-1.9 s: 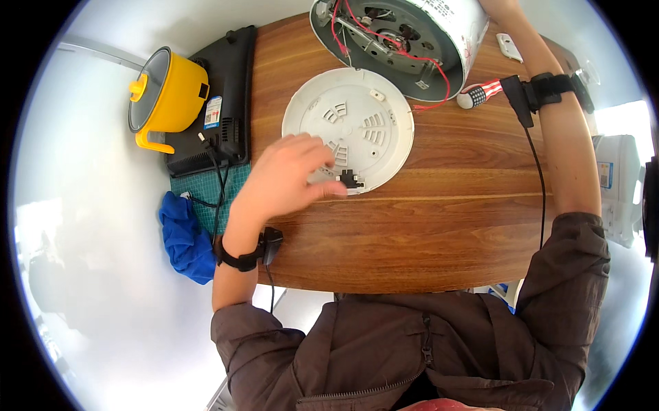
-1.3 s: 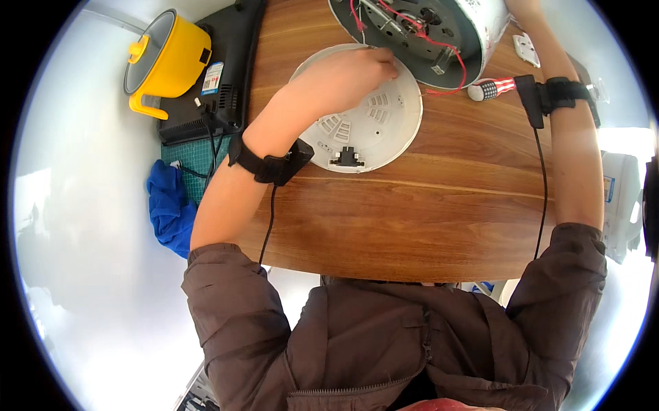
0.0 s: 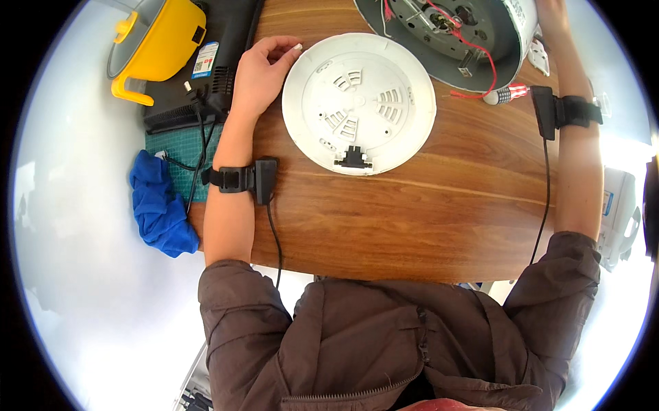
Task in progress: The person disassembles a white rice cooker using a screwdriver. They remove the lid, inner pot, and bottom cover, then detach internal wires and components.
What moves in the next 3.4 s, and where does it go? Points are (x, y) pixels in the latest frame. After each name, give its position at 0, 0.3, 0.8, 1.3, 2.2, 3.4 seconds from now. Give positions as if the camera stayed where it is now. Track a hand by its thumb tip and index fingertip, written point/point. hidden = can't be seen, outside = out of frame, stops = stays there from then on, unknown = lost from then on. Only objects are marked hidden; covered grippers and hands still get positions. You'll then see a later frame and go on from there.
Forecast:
white rice cooker body: (448, 29) (445, 26) (449, 23) (451, 22) (459, 16) (450, 3)
left hand: (297, 50)/(296, 43) (299, 51)/(297, 44) (300, 52)/(298, 45) (301, 52)/(299, 45) (303, 52)/(301, 43) (360, 4)/outside

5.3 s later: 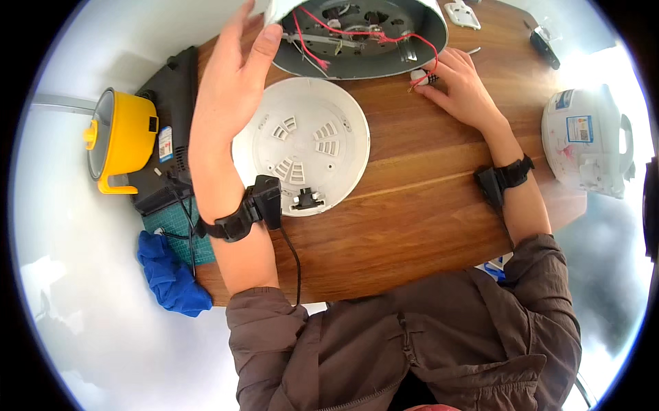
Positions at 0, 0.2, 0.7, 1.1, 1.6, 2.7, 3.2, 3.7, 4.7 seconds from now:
red wire: (430, 44) (430, 44) (431, 45) (425, 48) (423, 51) stops
left hand: (274, 29)/(256, 8) (285, 34)/outside (301, 51)/(292, 40) (317, 59)/(336, 32) (325, 64)/(341, 41) (381, 111)/(359, 59) (380, 121)/(363, 52) (386, 127)/(362, 58) (394, 136)/(369, 57)
right hand: (423, 89)/(418, 67) (422, 85)/(419, 62) (430, 73)/(434, 67) (425, 70)/(433, 55) (424, 68)/(428, 62) (416, 78)/(418, 74) stops

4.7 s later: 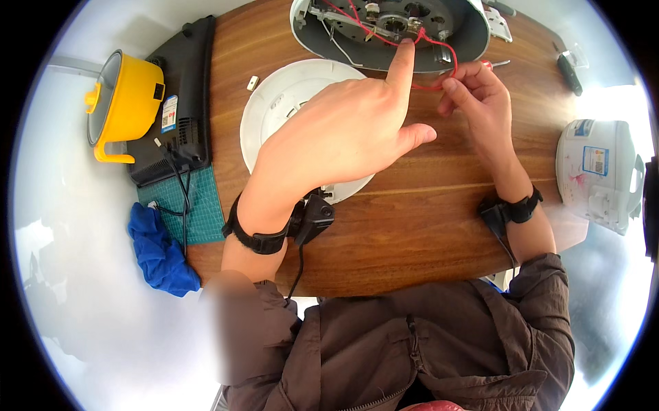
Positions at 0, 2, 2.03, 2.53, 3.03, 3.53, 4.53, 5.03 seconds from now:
left hand: (416, 135)/(402, 50) (385, 82)/(378, 82) (386, 83)/(380, 84) (321, 81)/(311, 82) (309, 63)/(299, 60) (336, 66)/(334, 56) (354, 32)/(349, 30) (348, 37)/(342, 37)
right hand: (446, 80)/(445, 77) (429, 87)/(441, 62) (427, 89)/(437, 66) (430, 94)/(432, 84) (431, 88)/(430, 79) (433, 87)/(433, 80) (425, 92)/(425, 84) (416, 101)/(414, 92)

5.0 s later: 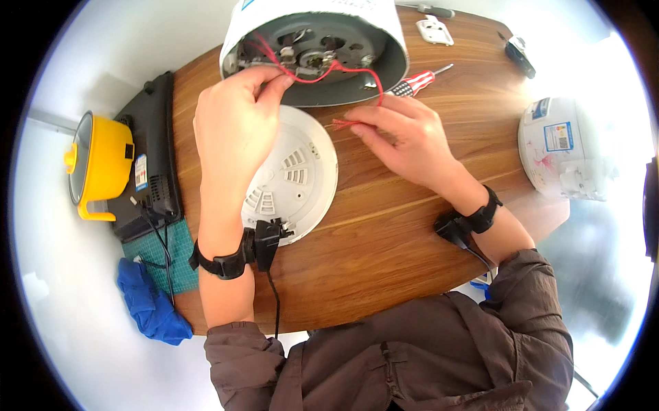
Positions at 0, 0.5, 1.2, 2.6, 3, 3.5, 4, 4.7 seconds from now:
red wire: (376, 79) (371, 84) (376, 80) (381, 77) (383, 74) (386, 72) (390, 61) (389, 61)
left hand: (283, 80)/(280, 81) (274, 77)/(270, 76) (275, 82)/(274, 80) (275, 83)/(271, 82) (291, 90)/(281, 85) (306, 120)/(296, 124) (307, 89)/(298, 103) (304, 93)/(299, 97)
right hand: (358, 128)/(353, 120) (353, 132)/(351, 124) (356, 130)/(353, 125) (361, 126)/(353, 118) (362, 122)/(356, 114) (366, 120)/(363, 112) (376, 107)/(379, 102) (376, 109)/(376, 107)

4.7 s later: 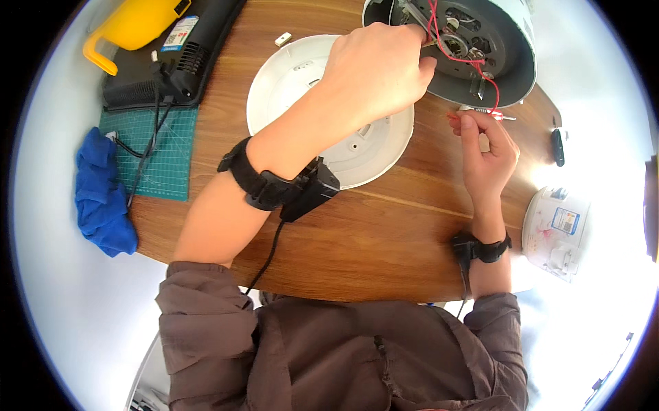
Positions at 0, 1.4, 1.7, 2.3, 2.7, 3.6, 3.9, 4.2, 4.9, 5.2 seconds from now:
red wire: (496, 89) (497, 88) (497, 88) (497, 88) (497, 87) (496, 87) (496, 87) (498, 87) (527, 64) (527, 64)
left hand: (419, 62)/(406, 60) (424, 67)/(402, 58) (426, 68)/(407, 54) (429, 71)/(403, 53) (429, 70)/(401, 54) (433, 73)/(404, 54) (432, 77)/(401, 57) (428, 79)/(399, 63) (400, 33)/outside (380, 13)/outside
right hand: (461, 116)/(460, 114) (464, 116)/(460, 114) (462, 116)/(460, 116) (461, 117)/(460, 117) (464, 116)/(459, 114) (462, 116)/(459, 115) (461, 116)/(459, 116) (474, 117)/(476, 110) (498, 86)/(512, 68) (522, 75)/(527, 61)

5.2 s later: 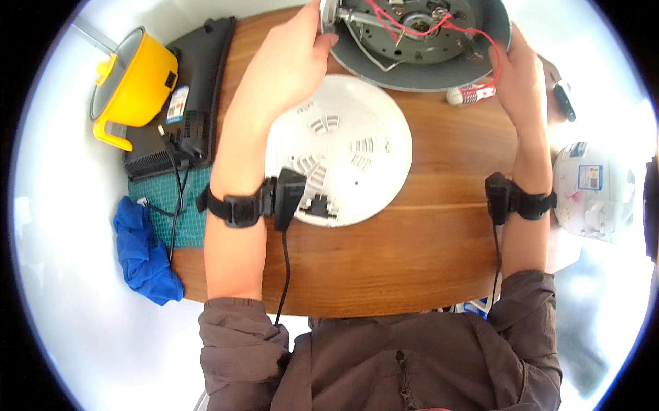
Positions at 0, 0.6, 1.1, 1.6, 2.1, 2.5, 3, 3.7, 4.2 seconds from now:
white rice cooker body: (416, 31) (401, 7) (405, 5) (404, 6) (413, 9) (415, 12) (418, 13) (422, 18) (405, 16)
left hand: (329, 39)/(324, 11) (307, 30)/(317, 10) (310, 22)/outside (311, 22)/(305, 4) (330, 15)/outside (332, 16)/outside (334, 17)/outside (347, 17)/(339, 5) (349, 24)/(341, 0)
right hand: (491, 40)/(491, 23) (487, 25)/(489, 10) (488, 18)/(487, 9) (487, 16)/(488, 7) (496, 18)/(494, 10) (508, 15)/(496, 2) (508, 14)/(496, 6) (505, 19)/(498, 16) (493, 19)/(495, 12)

